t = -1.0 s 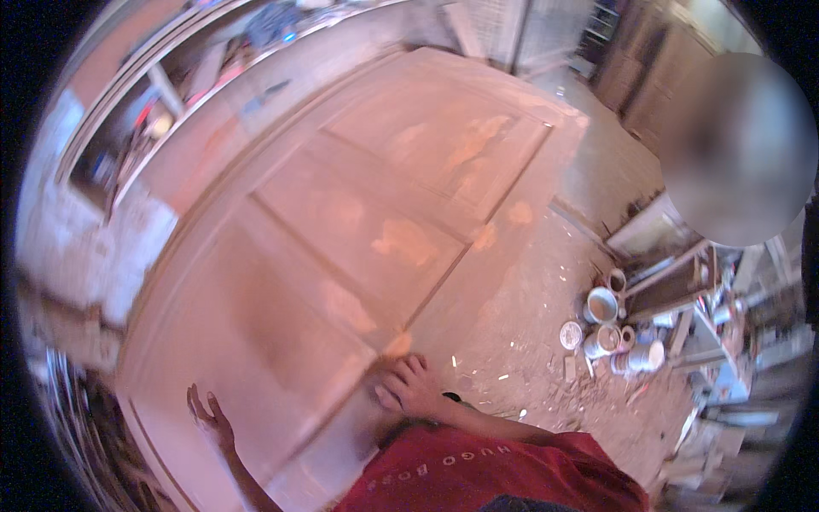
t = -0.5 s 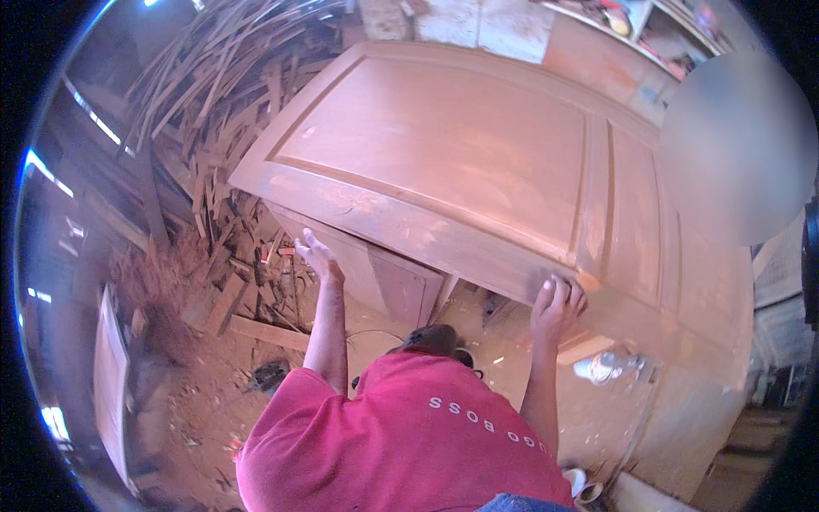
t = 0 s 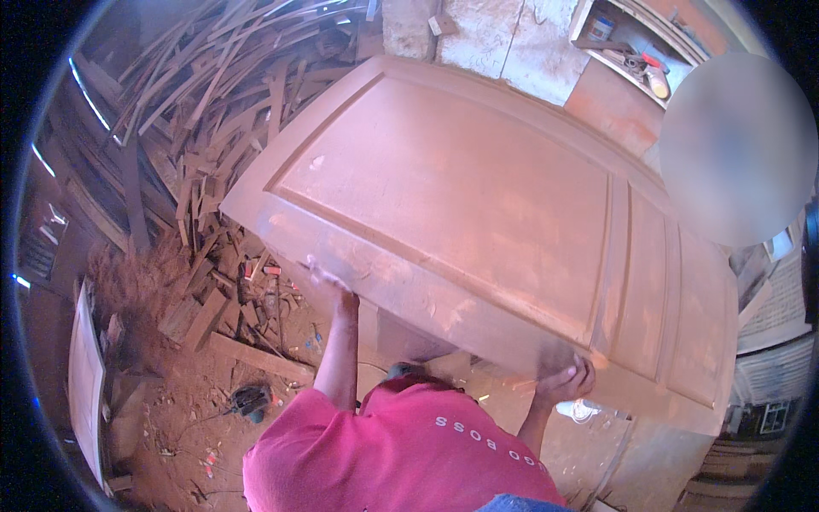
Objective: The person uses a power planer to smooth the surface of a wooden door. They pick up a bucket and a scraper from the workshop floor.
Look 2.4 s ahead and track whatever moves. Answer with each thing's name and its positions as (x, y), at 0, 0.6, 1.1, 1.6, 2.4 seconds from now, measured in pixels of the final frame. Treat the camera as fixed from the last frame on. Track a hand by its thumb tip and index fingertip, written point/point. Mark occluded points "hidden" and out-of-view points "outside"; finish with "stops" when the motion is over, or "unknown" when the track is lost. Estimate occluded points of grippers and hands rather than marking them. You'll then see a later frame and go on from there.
large wooden panel door: (531, 224) (530, 216) (512, 240) (417, 220) (357, 188)
left hand: (310, 260)/(297, 249) (310, 260)/(308, 253) (322, 251)/(320, 252) (332, 268)/(317, 266) (188, 292)/(207, 292)
right hand: (574, 366)/(579, 359) (569, 369)/(575, 361) (571, 362)/(577, 356) (456, 352)/(467, 344) (318, 225)/(331, 219)

